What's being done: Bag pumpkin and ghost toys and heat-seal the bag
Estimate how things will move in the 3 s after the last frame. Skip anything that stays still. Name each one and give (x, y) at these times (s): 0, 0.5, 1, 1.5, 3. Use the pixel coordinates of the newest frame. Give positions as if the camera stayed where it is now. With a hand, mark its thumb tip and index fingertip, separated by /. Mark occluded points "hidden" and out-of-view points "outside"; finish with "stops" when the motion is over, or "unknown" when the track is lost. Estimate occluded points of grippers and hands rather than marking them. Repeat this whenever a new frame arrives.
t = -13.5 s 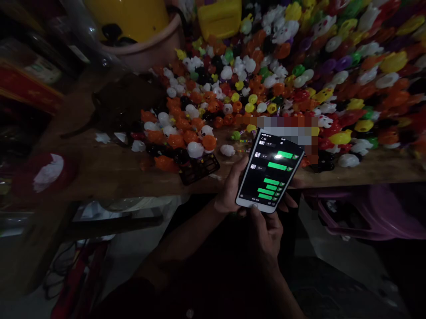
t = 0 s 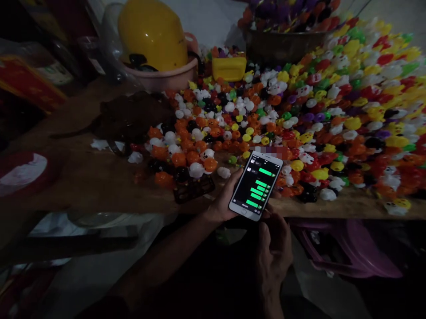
white smartphone: (256, 186) (256, 196) (259, 202) (252, 216) (222, 226)
left hand: (244, 168)/(271, 177) (245, 177)/(265, 189) (244, 181)/(267, 188) (243, 195)/(266, 215) (213, 209)/(225, 219)
right hand: (263, 223)/(271, 211) (266, 223)/(274, 212) (260, 236)/(264, 215) (247, 254)/(291, 239) (214, 242)/(227, 221)

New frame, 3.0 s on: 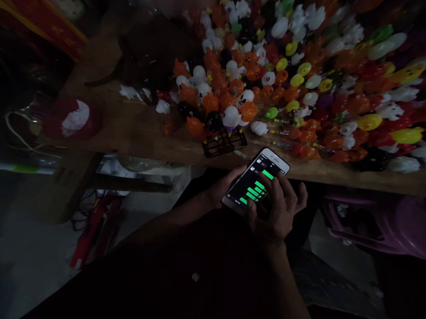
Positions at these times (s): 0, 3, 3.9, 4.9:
white smartphone: (256, 183) (207, 151) (206, 149) (179, 148)
left hand: (245, 167)/(260, 177) (164, 135)/(230, 139) (182, 136)/(227, 134) (153, 139)/(195, 133)
right hand: (250, 196)/(271, 177) (242, 196)/(237, 194) (202, 191)/(201, 198) (203, 191)/(200, 195)

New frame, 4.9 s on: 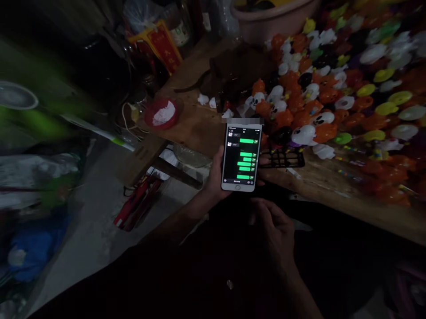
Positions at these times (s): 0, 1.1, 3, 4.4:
left hand: (223, 143)/(259, 146) (217, 149)/(248, 146) unknown
right hand: (258, 201)/(250, 204) (227, 182)/(228, 189) (221, 178)/(222, 149) (232, 181)/(231, 191)

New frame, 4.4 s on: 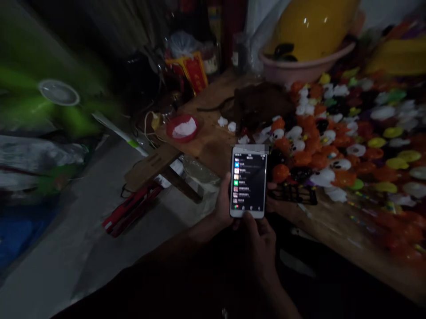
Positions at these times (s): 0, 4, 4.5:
white smartphone: (248, 182) (262, 99) (262, 99)
right hand: (245, 209)/(240, 217) (338, 245)/(324, 244) outside

